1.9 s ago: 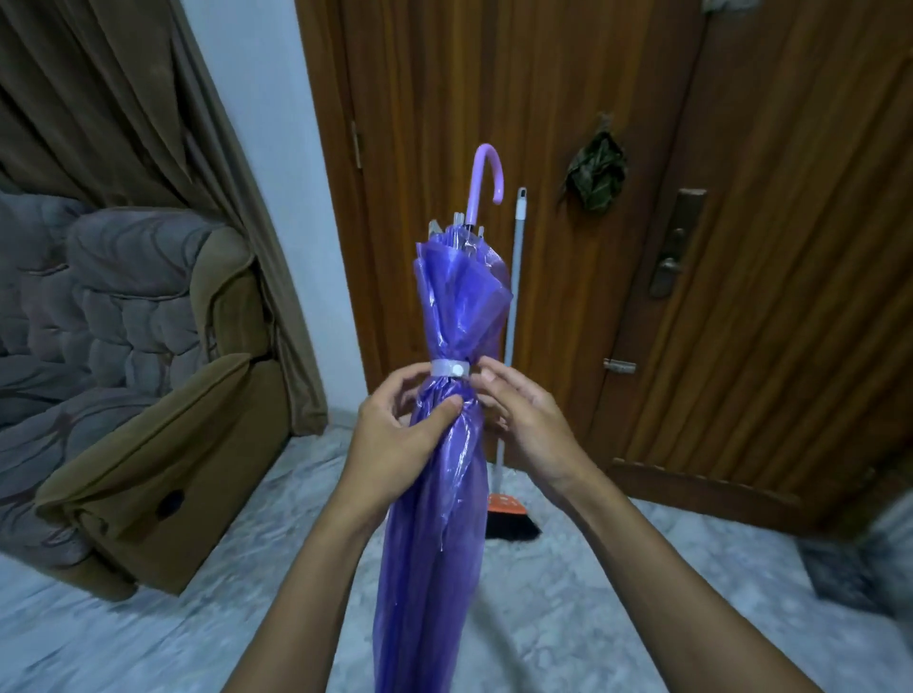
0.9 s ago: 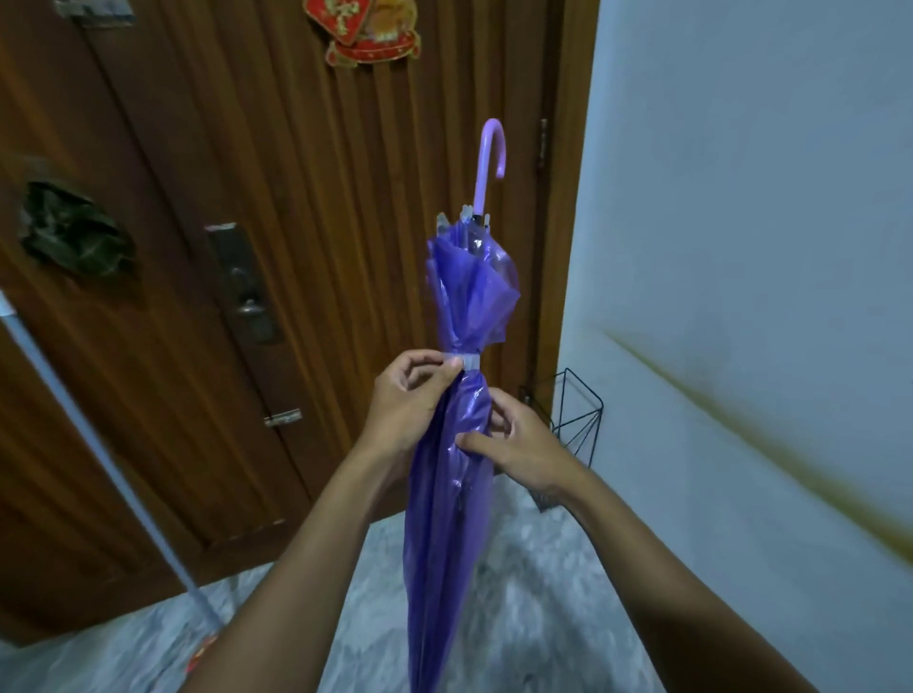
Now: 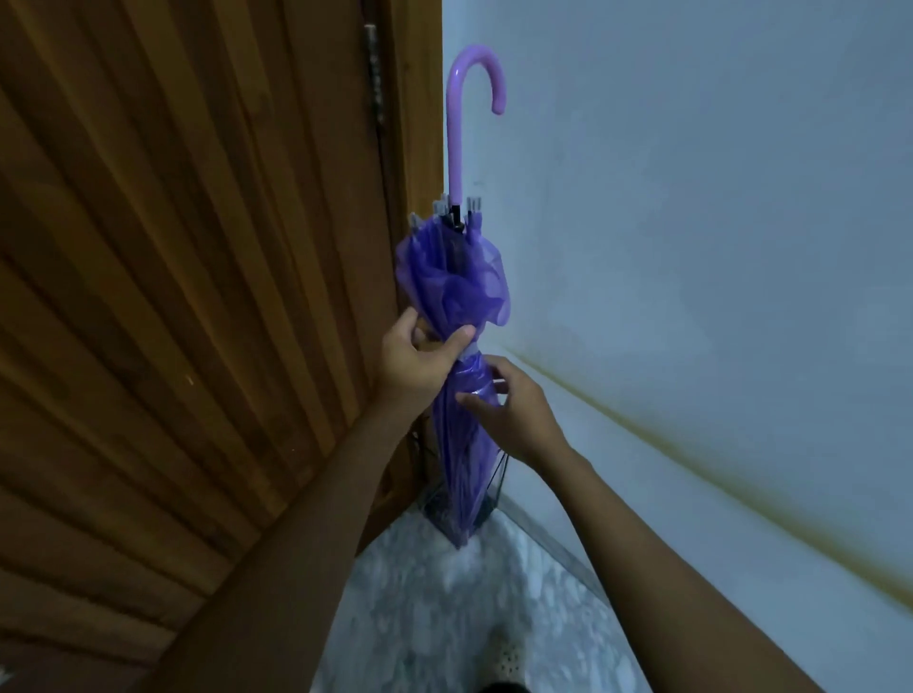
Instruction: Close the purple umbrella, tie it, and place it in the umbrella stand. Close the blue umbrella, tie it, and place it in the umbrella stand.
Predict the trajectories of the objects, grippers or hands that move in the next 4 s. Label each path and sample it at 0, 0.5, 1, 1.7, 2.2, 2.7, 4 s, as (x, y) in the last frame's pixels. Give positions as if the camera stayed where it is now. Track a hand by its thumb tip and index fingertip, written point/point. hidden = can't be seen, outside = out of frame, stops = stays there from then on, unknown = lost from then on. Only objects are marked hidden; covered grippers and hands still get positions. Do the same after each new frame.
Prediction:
purple umbrella: (465, 372) (461, 333) (455, 408) (453, 428) (452, 433) (452, 433) hidden
left hand: (470, 332)/(451, 312) (469, 323)/(462, 312) (461, 402)/(457, 400) (455, 415)/(453, 419) (429, 389)/(418, 385) (223, 552)/(224, 547) unknown
right hand: (461, 392)/(467, 366) (462, 351)/(465, 335) (456, 423)/(461, 411) (458, 429)/(462, 423) (452, 394)/(453, 390) (294, 504)/(297, 490) unknown

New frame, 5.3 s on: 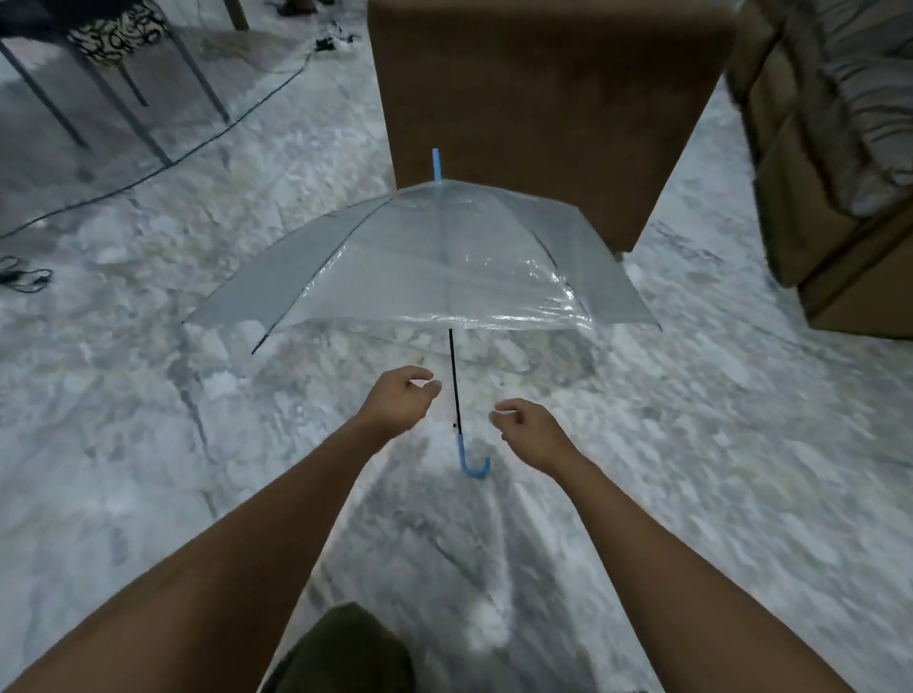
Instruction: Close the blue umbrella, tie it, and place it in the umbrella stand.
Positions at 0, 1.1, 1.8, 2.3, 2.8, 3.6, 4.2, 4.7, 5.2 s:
translucent blue umbrella: (445, 279) (444, 283) (430, 218) (452, 224) (430, 226) (443, 229) (444, 225) (432, 238) (469, 254)
left hand: (441, 382)/(437, 379) (453, 317)/(458, 321) (443, 226)/(455, 248) (478, 264)/(485, 285) (453, 260)/(460, 284) (472, 288)/(479, 306) (459, 257)/(465, 280) (470, 291)/(475, 312) (499, 309)/(504, 332)
right hand: (491, 415)/(493, 411) (455, 370)/(449, 385) (465, 341)/(459, 364) (482, 326)/(477, 350) (452, 342)/(452, 332) (468, 342)/(467, 367) (464, 358)/(470, 377) (474, 345)/(480, 373) (489, 338)/(476, 346)

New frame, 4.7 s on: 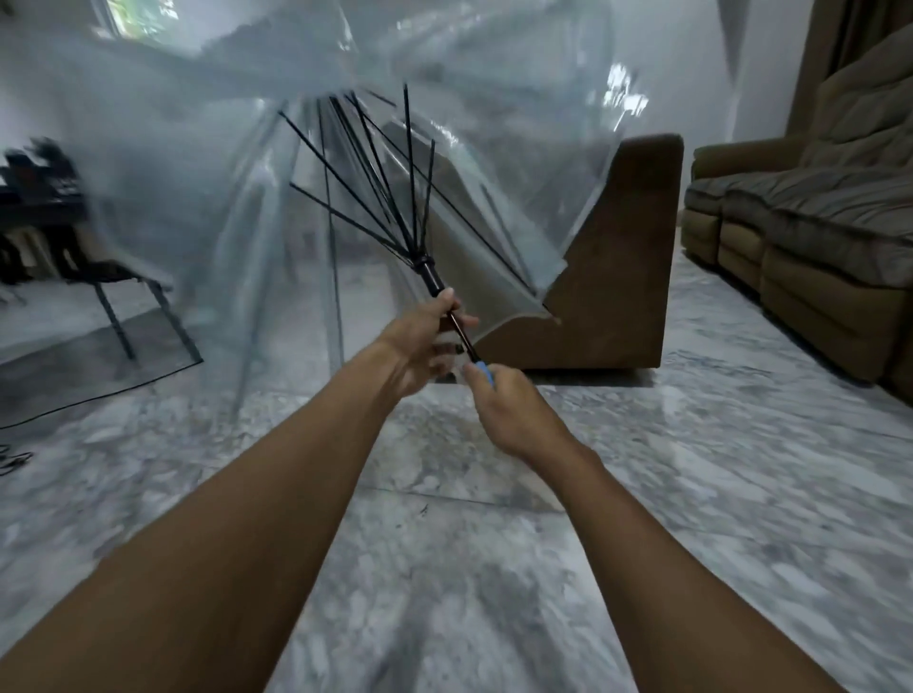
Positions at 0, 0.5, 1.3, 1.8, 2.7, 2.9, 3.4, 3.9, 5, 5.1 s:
translucent blue umbrella: (395, 207) (444, 237) (455, 258) (458, 270) (471, 263) (460, 253) (429, 250) (463, 241) hidden hidden
left hand: (453, 293)/(462, 315) (495, 313)/(505, 340) (478, 340)/(503, 352) (485, 351)/(502, 364) (381, 237)/(385, 268) (434, 164)/(356, 198) (443, 271)/(448, 289) (480, 269)/(479, 280) unknown
right hand: (466, 360)/(479, 400) (486, 352)/(473, 379) (485, 376)/(478, 405) (483, 376)/(477, 405) (494, 372)/(496, 395) (489, 369)/(495, 399) (480, 389)/(491, 418) (529, 176)/(554, 185) unknown

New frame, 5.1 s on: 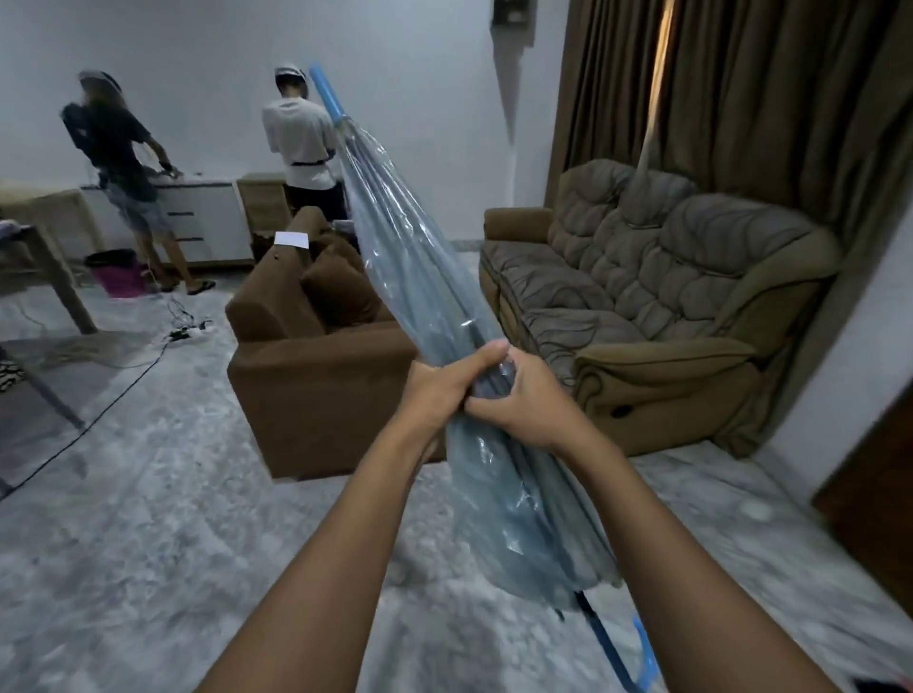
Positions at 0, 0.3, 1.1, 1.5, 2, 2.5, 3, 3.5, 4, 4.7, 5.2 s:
translucent blue umbrella: (462, 354) (485, 314) (520, 288) (564, 273) (603, 289) (594, 302) (641, 318) (643, 326) (639, 425) (717, 469) (714, 489)
left hand: (504, 351)/(491, 347) (520, 322)/(511, 320) (557, 288)/(534, 289) (602, 270)/(569, 273) (646, 297)/(636, 297) (642, 301)/(615, 299) (689, 325)/(646, 325) (701, 321)/(625, 325) (682, 464)/(717, 407) (754, 485)/(745, 488) (785, 519)/(755, 365)
right hand: (462, 403)/(467, 363) (484, 422)/(543, 338) (549, 478)/(611, 424) (663, 474)/(670, 483) (699, 453)/(713, 439) (730, 505)/(705, 513) (603, 466)/(694, 411) (661, 469)/(661, 428) (737, 494)/(737, 458) (783, 423)/(787, 416) (761, 409)/(759, 415)

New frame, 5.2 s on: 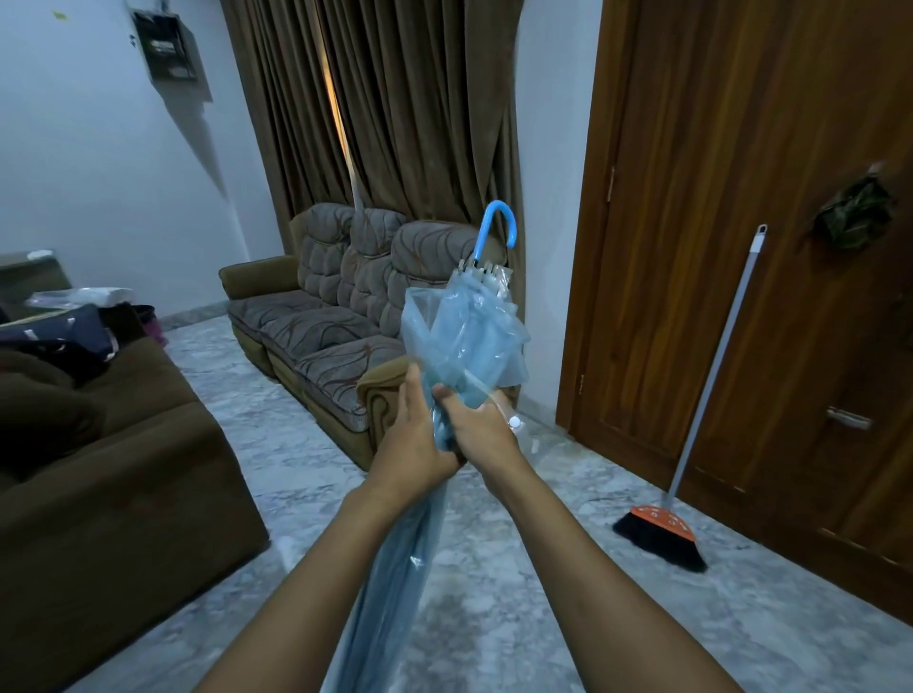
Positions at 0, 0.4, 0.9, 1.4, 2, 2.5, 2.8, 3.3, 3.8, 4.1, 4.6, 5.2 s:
translucent blue umbrella: (428, 450) (423, 445) (385, 443) (382, 450) (375, 461) (386, 447) (376, 438) (381, 444) (385, 447) (385, 442) (385, 436) (398, 428)
left hand: (471, 448)/(421, 354) (447, 421)/(422, 373) (415, 411)/(389, 356) (409, 416)/(387, 370) (401, 424)/(383, 380) (409, 418)/(403, 375) (394, 398)/(386, 377) (398, 404)/(384, 373) (400, 401)/(377, 367) (398, 402)/(374, 368) (405, 392)/(422, 404) (396, 381)/(393, 358)
right hand: (431, 383)/(443, 385) (424, 391)/(427, 391) (536, 344)/(498, 360) (435, 378)/(430, 400) (440, 363)/(440, 382) (429, 385)/(421, 385) (430, 364)/(423, 368) (417, 374)/(415, 363) (426, 360)/(418, 387) (409, 383)/(403, 398) (421, 371)/(416, 374) (429, 358)/(431, 372)

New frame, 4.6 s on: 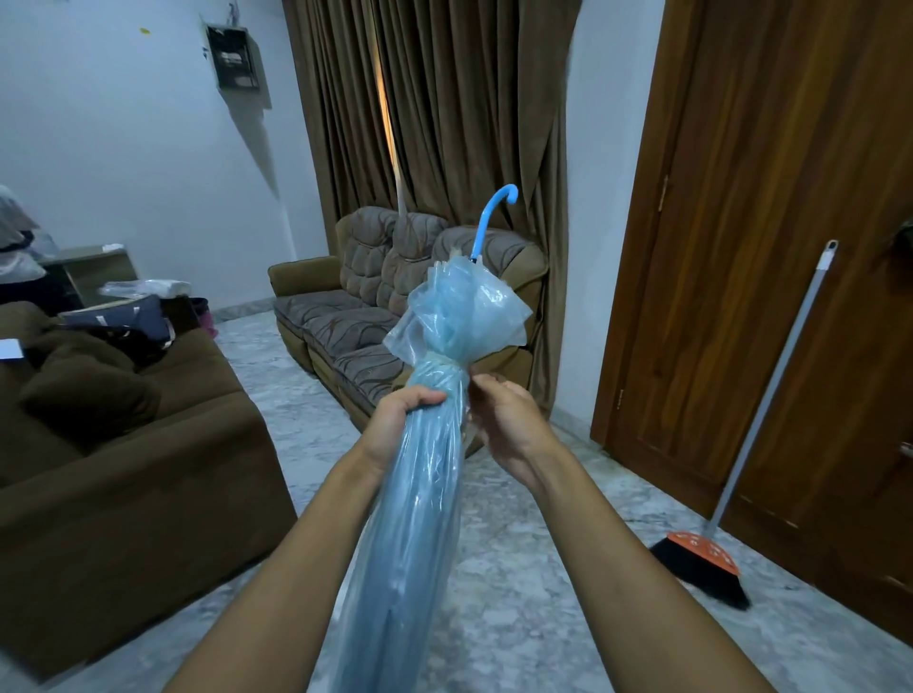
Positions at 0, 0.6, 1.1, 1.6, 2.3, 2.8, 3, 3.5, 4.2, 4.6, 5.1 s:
left hand: (451, 398)/(467, 411) (441, 386)/(439, 363) (464, 393)/(436, 363) (456, 392)/(447, 375) (439, 404)/(446, 379) (443, 402)/(426, 367) (454, 410)/(451, 379) (452, 390)/(450, 366) (449, 391)/(433, 355) (453, 405)/(434, 350) (444, 403)/(434, 362)
right hand: (466, 378)/(461, 380) (475, 365)/(476, 379) (466, 358)/(458, 366) (460, 360)/(459, 370) (445, 368)/(442, 370) (450, 369)/(450, 372) (449, 372)/(449, 375) (455, 367)/(451, 366) (457, 371)/(458, 386) (457, 375)/(449, 373) (450, 383)/(444, 384)

